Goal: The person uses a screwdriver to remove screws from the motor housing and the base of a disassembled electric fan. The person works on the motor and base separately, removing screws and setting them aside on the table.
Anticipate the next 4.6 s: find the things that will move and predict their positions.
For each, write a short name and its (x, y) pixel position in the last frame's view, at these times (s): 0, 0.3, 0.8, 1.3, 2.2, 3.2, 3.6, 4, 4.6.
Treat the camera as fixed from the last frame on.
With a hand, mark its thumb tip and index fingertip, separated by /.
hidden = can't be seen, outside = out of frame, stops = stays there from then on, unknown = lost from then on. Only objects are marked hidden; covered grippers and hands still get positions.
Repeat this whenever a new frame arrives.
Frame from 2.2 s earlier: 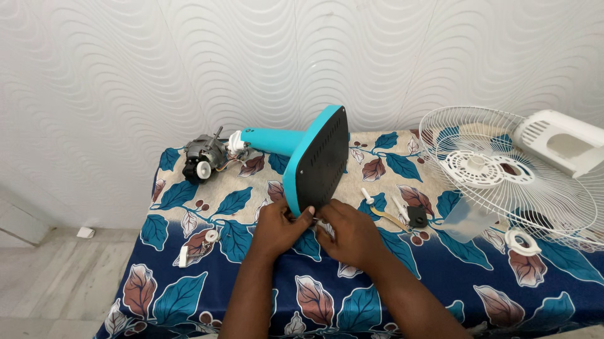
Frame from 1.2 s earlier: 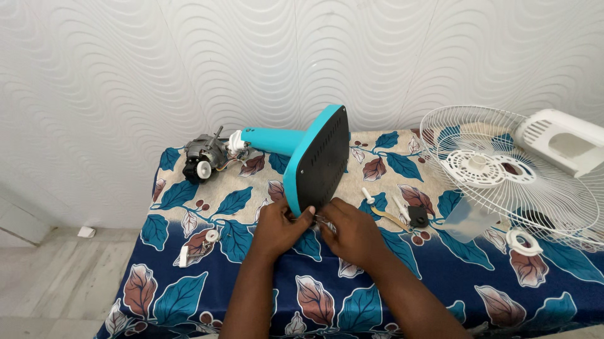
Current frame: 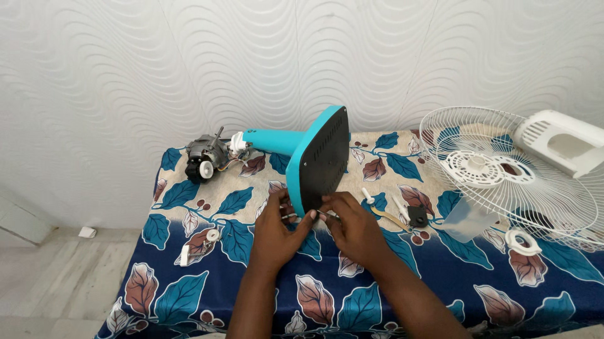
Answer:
green-handled screwdriver: (329, 217) (328, 217) (325, 219) (329, 218) (329, 220) (329, 208) (331, 195) (341, 184) (341, 183)
small silver screw: (305, 164) (305, 164) (305, 164) (305, 164) (305, 164) (305, 164) (305, 164) (305, 164) (286, 169)
left hand: (314, 213)/(292, 192) (310, 219)/(296, 206) (306, 223)/(307, 215) (246, 237)/(251, 231) (215, 240)/(213, 237) (319, 194)/(290, 161) (312, 199)/(288, 169) (312, 201)/(294, 168) (310, 201)/(293, 167)
right hand: (327, 217)/(324, 208) (324, 219)/(321, 211) (316, 221)/(316, 216) (314, 220)/(318, 216) (315, 222)/(320, 218) (327, 210)/(324, 198) (331, 203)/(329, 183) (339, 192)/(340, 183) (340, 186)/(339, 180)

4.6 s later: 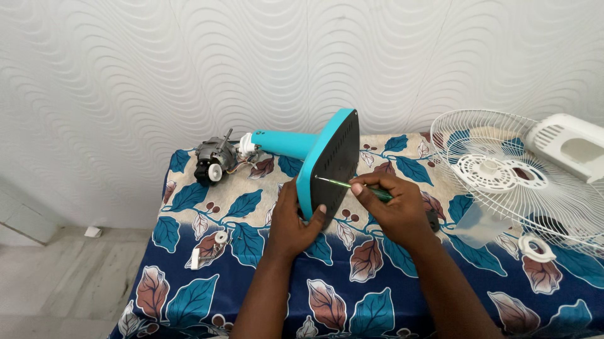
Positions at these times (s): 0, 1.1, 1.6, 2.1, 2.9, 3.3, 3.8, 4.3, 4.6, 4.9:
green-handled screwdriver: (356, 187) (352, 182) (352, 182) (351, 183) (348, 184) (353, 183) (354, 183) (333, 180) stops
right hand: (355, 190)/(354, 184) (344, 190)/(355, 181) (345, 190)/(354, 182) (342, 190)/(344, 176) (348, 178)/(345, 170) (343, 182)/(346, 165) (343, 191)/(345, 169) (317, 182)/(325, 175) (323, 190)/(322, 175) (319, 186)/(324, 180)

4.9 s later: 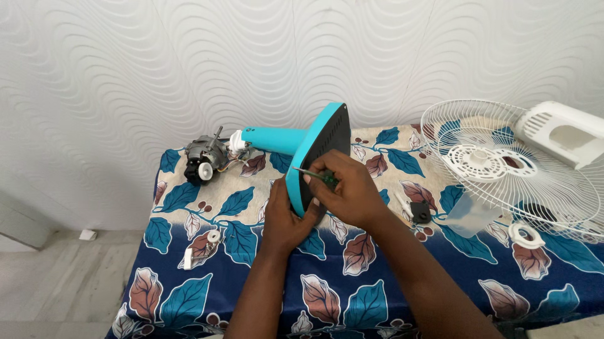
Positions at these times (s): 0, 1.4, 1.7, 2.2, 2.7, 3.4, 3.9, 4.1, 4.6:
green-handled screwdriver: (319, 175) (325, 181) (341, 183) (346, 180) (340, 180) (338, 180) (336, 180) (333, 180) (355, 165)
left hand: (319, 198)/(299, 171) (319, 199)/(299, 169) (318, 197)/(288, 166) (320, 202)/(315, 194) (290, 206)/(284, 200) (228, 236)/(221, 234) (319, 206)/(285, 169) (322, 201)/(300, 172) (308, 209)/(289, 178)
right hand: (309, 181)/(314, 176) (313, 186)/(314, 174) (322, 193)/(320, 188) (329, 193)/(328, 190) (330, 187)/(330, 192) (329, 186)/(330, 194) (329, 188)/(328, 193) (334, 190)/(328, 193) (363, 169)/(350, 177)

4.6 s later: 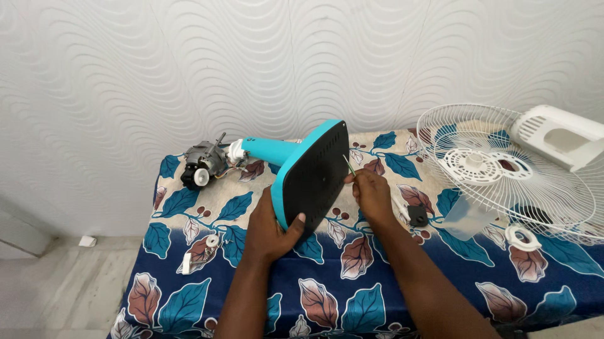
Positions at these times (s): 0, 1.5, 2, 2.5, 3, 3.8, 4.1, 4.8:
green-handled screwdriver: (351, 169) (369, 166) (370, 185) (368, 184) (361, 181) (358, 180) stops
left hand: (304, 214)/(285, 184) (303, 217)/(286, 187) (303, 216)/(285, 188) (303, 216)/(282, 184) (297, 222)/(294, 189) stops
right hand: (359, 174)/(346, 181) (366, 170)/(362, 172) (365, 188)/(369, 182) (365, 184)/(367, 183) (363, 183)/(364, 182) (361, 182)/(365, 182) (357, 184)/(361, 177) (353, 181)/(353, 179)

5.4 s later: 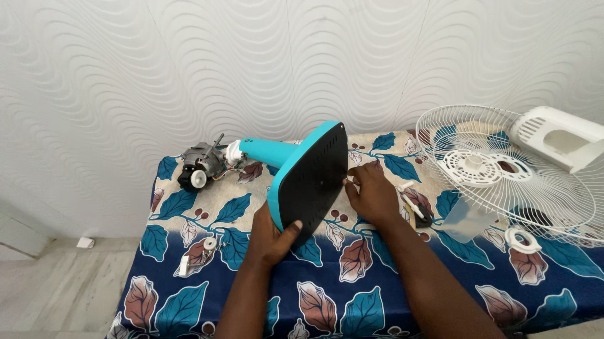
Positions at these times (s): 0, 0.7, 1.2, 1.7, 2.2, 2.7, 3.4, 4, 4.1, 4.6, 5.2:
turquoise fan stand with black base plate and motor: (302, 171) (302, 172) (302, 173) (302, 173) (301, 173) (307, 162) stops
green-handled screwdriver: (354, 183) (352, 183) (352, 184) (352, 184) (352, 183) (360, 182) (328, 198) (331, 211) (331, 210) (333, 211) (337, 208)
left hand: (299, 223)/(295, 191) (299, 224)/(295, 192) (300, 223)/(296, 193) (299, 224)/(295, 192) (299, 222)/(296, 191) (324, 217)/(300, 183) (321, 212)/(305, 191) (296, 215)/(291, 210) (275, 219)/(269, 214) (216, 236)/(206, 238) (207, 236)/(191, 239)
right hand: (346, 183)/(350, 175) (348, 183)/(351, 175) (347, 185)/(351, 178) (348, 183)/(350, 176) (349, 184)/(352, 175) (352, 177)/(355, 173) (333, 204)/(329, 193) (316, 208)/(321, 199) (316, 205)/(322, 195) (316, 206)/(322, 197) (320, 200)/(327, 193)

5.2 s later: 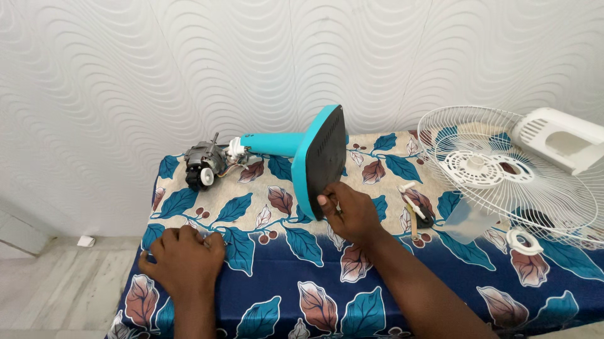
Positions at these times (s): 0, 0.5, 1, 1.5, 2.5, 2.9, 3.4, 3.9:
turquoise fan stand with black base plate and motor: (311, 158) (311, 158) (311, 158) (311, 159) (303, 147) (303, 145) (307, 163) (298, 174)
green-handled screwdriver: (337, 207) (338, 206) (337, 201) (340, 193) (344, 192) (336, 198) (343, 188) hidden
left hand: (207, 234)/(190, 237) (199, 232)/(191, 232) (296, 213)/(278, 186) (320, 213)/(300, 176) (326, 218)/(307, 178) (322, 209)/(307, 179) (313, 209)/(294, 172) (283, 210)/(287, 173)
right hand: (320, 199)/(327, 192) (322, 194)/(329, 190) (331, 201)/(330, 186) (337, 198)/(333, 182) (327, 190)/(331, 163) (312, 210)/(327, 162) (332, 195)/(331, 168) (353, 168)/(353, 150)

